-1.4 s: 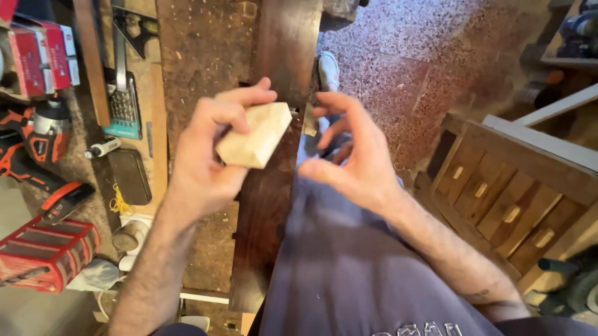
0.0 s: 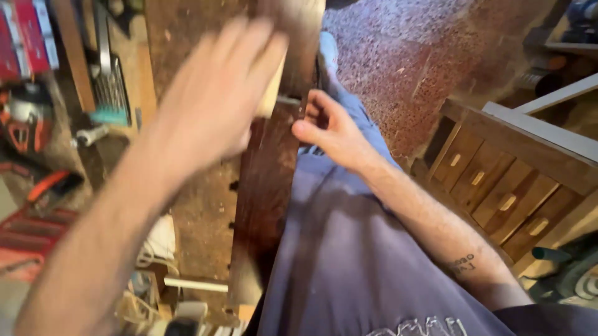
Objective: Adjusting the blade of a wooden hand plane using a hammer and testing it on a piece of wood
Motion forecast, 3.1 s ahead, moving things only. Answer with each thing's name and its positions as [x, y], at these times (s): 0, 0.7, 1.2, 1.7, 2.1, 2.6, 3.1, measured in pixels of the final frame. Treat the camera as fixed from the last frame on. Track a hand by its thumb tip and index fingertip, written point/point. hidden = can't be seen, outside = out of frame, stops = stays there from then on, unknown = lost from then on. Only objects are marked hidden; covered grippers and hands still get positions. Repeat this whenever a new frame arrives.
small pale wood block: [269, 86] [297, 140] [296, 158] [242, 179] [98, 83] [64, 106] [64, 106]
long dark wooden hand plane: [273, 135] [278, 151] [277, 156] [271, 138] [263, 142] [263, 155] [298, 145]
left hand: [238, 116]/[281, 47] [267, 141]/[310, 84] [271, 149]/[306, 104] [223, 199]/[241, 141] [132, 89]/[79, 80] [194, 231]/[210, 237] [215, 236]/[238, 229]
right hand: [296, 128]/[293, 108] [298, 134]/[299, 112] [297, 132]/[305, 115] [289, 126]/[298, 91] [323, 56]/[321, 53] outside outside

